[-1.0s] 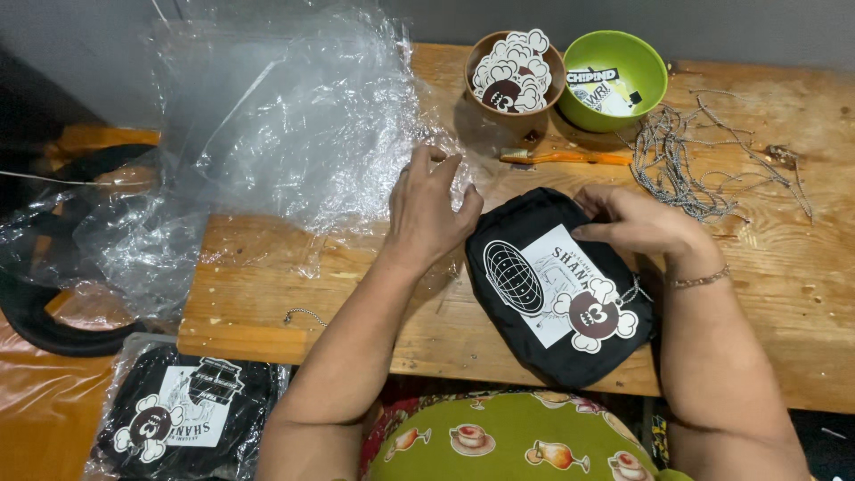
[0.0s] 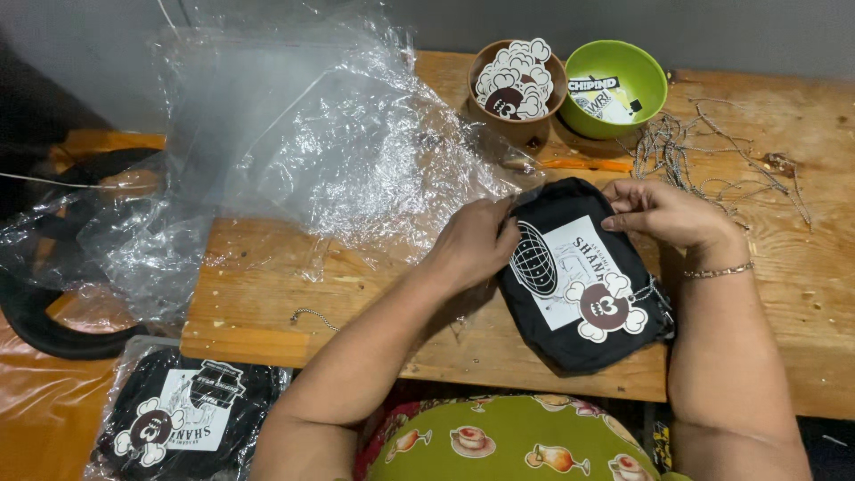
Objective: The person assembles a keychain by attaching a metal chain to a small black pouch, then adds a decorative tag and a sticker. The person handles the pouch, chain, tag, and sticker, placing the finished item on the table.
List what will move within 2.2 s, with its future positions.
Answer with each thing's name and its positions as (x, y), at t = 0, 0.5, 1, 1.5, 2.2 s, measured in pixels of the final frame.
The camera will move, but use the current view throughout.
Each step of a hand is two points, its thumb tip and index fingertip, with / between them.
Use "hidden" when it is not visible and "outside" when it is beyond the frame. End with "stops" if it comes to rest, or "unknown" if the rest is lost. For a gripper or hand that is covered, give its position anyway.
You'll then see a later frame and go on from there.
black pouch with tags: (577, 277) (542, 247) (539, 236) (531, 233) (511, 229)
clear plastic bag: (421, 187) (421, 199) (423, 199) (419, 197) (406, 200)
left hand: (516, 221)/(510, 242) (484, 202)/(474, 203) (505, 235)/(474, 227) (527, 294)/(487, 270) (523, 209)/(479, 171)
right hand: (604, 227)/(592, 216) (587, 220)/(587, 207) (588, 208)/(586, 198) (581, 211)/(585, 198) (561, 211)/(562, 202)

